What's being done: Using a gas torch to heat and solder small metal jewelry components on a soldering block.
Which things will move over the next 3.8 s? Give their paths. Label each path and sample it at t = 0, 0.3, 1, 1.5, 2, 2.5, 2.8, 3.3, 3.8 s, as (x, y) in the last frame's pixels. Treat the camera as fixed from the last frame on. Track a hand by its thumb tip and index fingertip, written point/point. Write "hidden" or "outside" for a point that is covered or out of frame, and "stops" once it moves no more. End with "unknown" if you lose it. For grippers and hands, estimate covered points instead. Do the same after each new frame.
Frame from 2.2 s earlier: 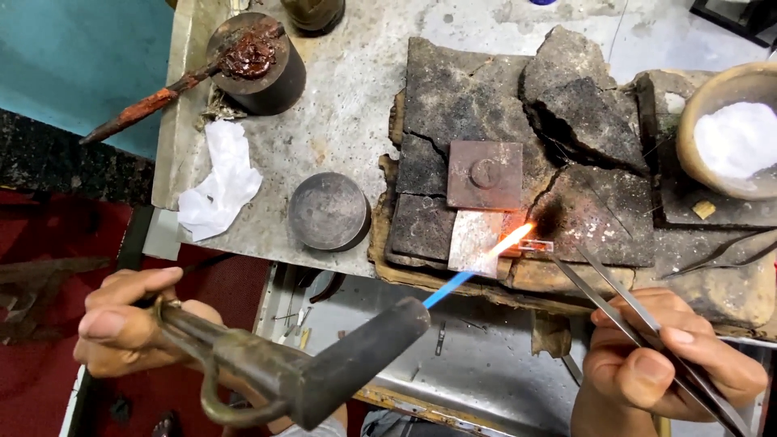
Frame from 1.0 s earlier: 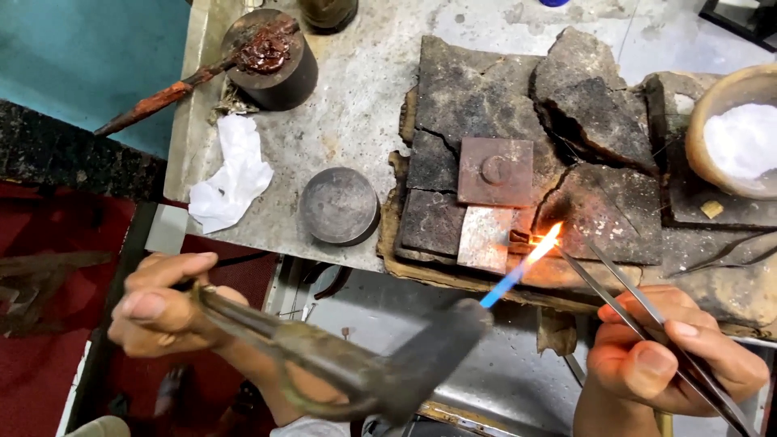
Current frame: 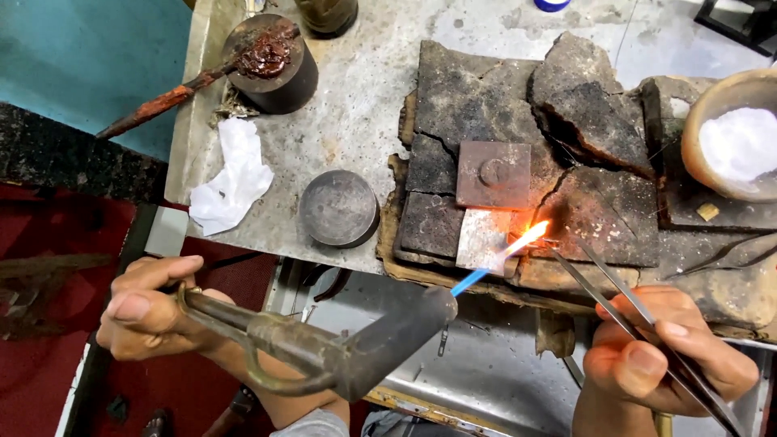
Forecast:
gas torch: (310, 347) (350, 351) (370, 346) (311, 345) (309, 351) (285, 364) (349, 351) (341, 350) (284, 363)
left hand: (116, 300)/(188, 258) (146, 290)/(211, 251) (153, 287)/(218, 251) (117, 297)/(191, 257) (125, 300)/(197, 253) (107, 304)/(186, 257) (150, 288)/(214, 253) (145, 292)/(215, 256) (109, 307)/(186, 260)

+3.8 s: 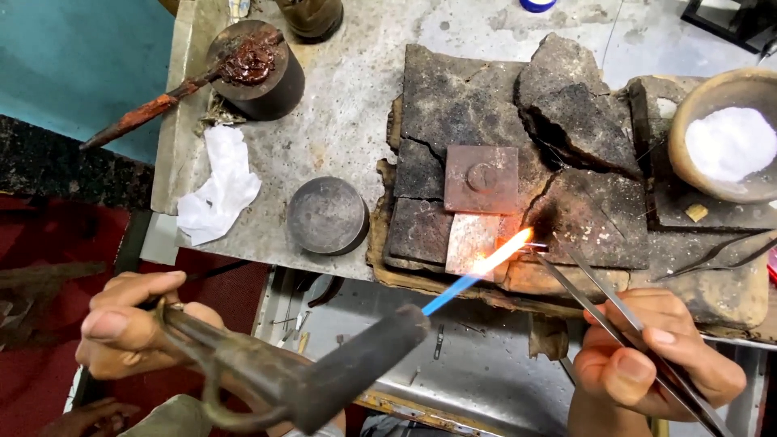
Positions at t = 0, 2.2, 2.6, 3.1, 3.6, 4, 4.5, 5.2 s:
gas torch: (273, 374) (230, 258) (244, 265) (251, 276) (258, 297) (281, 378) (360, 339) (374, 329)
long steel tweezers: (634, 340) outside outside outside (740, 257) (666, 337) (641, 333) (644, 333)
left hand: (89, 324)/(172, 272) (102, 300)/(168, 290) (104, 301)/(182, 257) (109, 299)/(185, 251) (92, 304)/(173, 257) (100, 306)/(184, 263) (152, 286)/(213, 256) (148, 287)/(216, 254)
right hand: (645, 355)/(666, 342) outside outside outside outside (693, 364)/(707, 342) (651, 345)/(677, 345) (652, 346)/(677, 343)

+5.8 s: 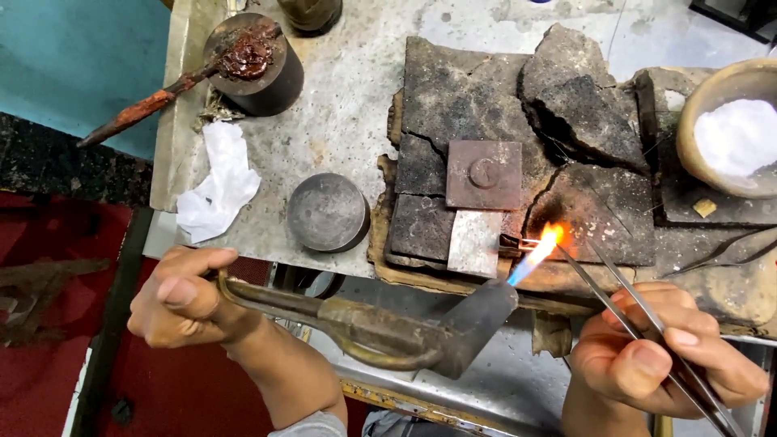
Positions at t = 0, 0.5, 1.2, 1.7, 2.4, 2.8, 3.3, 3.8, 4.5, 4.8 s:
gas torch: (384, 329) (375, 329) (355, 333) (366, 335) (352, 337) (357, 337) (351, 336) (347, 344) (379, 330) (375, 333)
long steel tweezers: (653, 333) (647, 330) (637, 331) (633, 333) (625, 331) (620, 329) (613, 325) (608, 327) (633, 330) (624, 327)
left hand: (161, 282)/(225, 250) (151, 284)/(218, 251) (137, 290)/(203, 256) (141, 287)/(209, 254) (130, 291)/(200, 256) (127, 291)/(198, 256) (126, 290)/(198, 258) (123, 296)/(192, 261) (162, 278)/(224, 248) (157, 278)/(218, 248)
right hand: (662, 345)/(680, 339) (653, 344)/(676, 342) (642, 338)/(668, 334) (645, 347)/(664, 344) (632, 334)/(652, 336) (628, 339)/(655, 345) (623, 335)/(650, 342) (613, 334)/(642, 342) (644, 342)/(668, 348) (636, 342)/(662, 348)

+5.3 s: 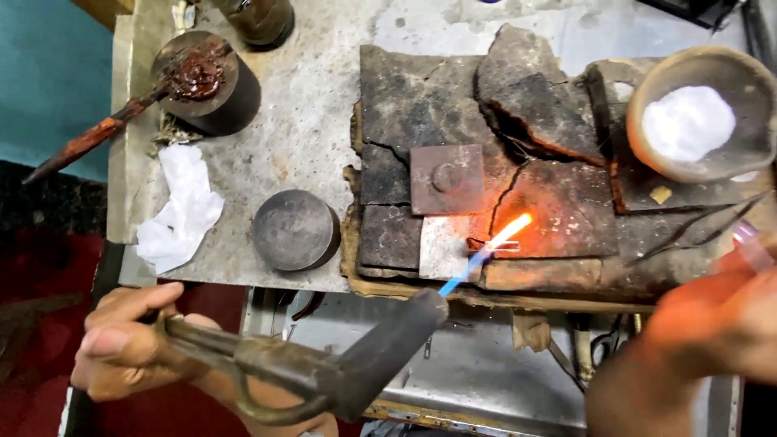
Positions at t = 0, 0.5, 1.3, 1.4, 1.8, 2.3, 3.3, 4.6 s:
gas torch: (297, 367) (269, 372) (248, 398) (262, 412) (304, 398) (320, 389) (327, 390) (328, 396)
long steel tweezers: (753, 249) (764, 153) (683, 257) (671, 272) (624, 332) (607, 328) stops
left hand: (84, 335)/(170, 286) (68, 348)/(157, 286) (51, 360)/(140, 297) (47, 366)/(141, 299) (62, 360)/(153, 297) (82, 351)/(161, 295) stops
right hand: (758, 298)/(731, 293) (768, 164)/outside unknown

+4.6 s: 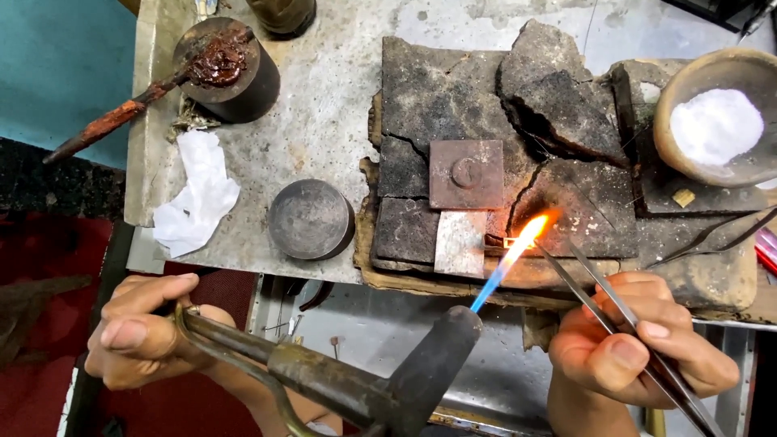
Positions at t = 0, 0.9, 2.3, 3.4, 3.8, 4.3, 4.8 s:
gas torch: (340, 386) (343, 382) (328, 369) (324, 374) (332, 372) stops
long steel tweezers: (629, 328) (629, 327) (595, 327) (603, 323) stops
left hand: (104, 328)/(183, 277) (111, 324)/(182, 277) (88, 331)/(169, 281) (83, 337)/(168, 286) (84, 334)/(172, 284) stops
right hand: (643, 341)/(660, 337) (641, 337)/(660, 339) (592, 334)/(626, 336) (589, 324)/(635, 331) (599, 328)/(632, 329) stops

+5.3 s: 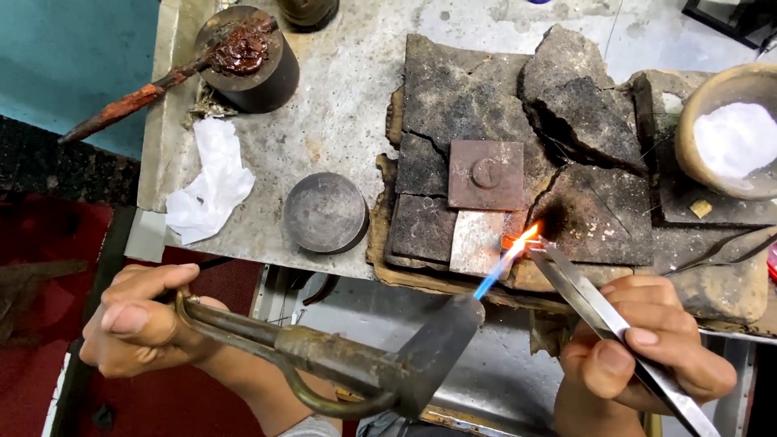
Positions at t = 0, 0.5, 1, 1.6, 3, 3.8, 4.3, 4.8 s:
gas torch: (346, 361) (343, 361) (365, 370) (356, 375) (323, 387) (338, 394) (317, 417) (317, 418)
long steel tweezers: (619, 331) (617, 331) (657, 339) (646, 334) outside outside (671, 340) (660, 334)
left hand: (108, 311)/(182, 267) (104, 312)/(180, 266) (120, 308)/(199, 264) (129, 311)/(200, 262) (86, 345)/(153, 284) (76, 353)/(150, 295) (101, 339)/(179, 283) (104, 340)/(178, 281)
right hand: (620, 342)/(655, 341) (619, 342)/(651, 337) (665, 350)/(693, 350) (642, 341)/(674, 345) outside outside (680, 350)/(703, 343) (668, 346)/(688, 338)

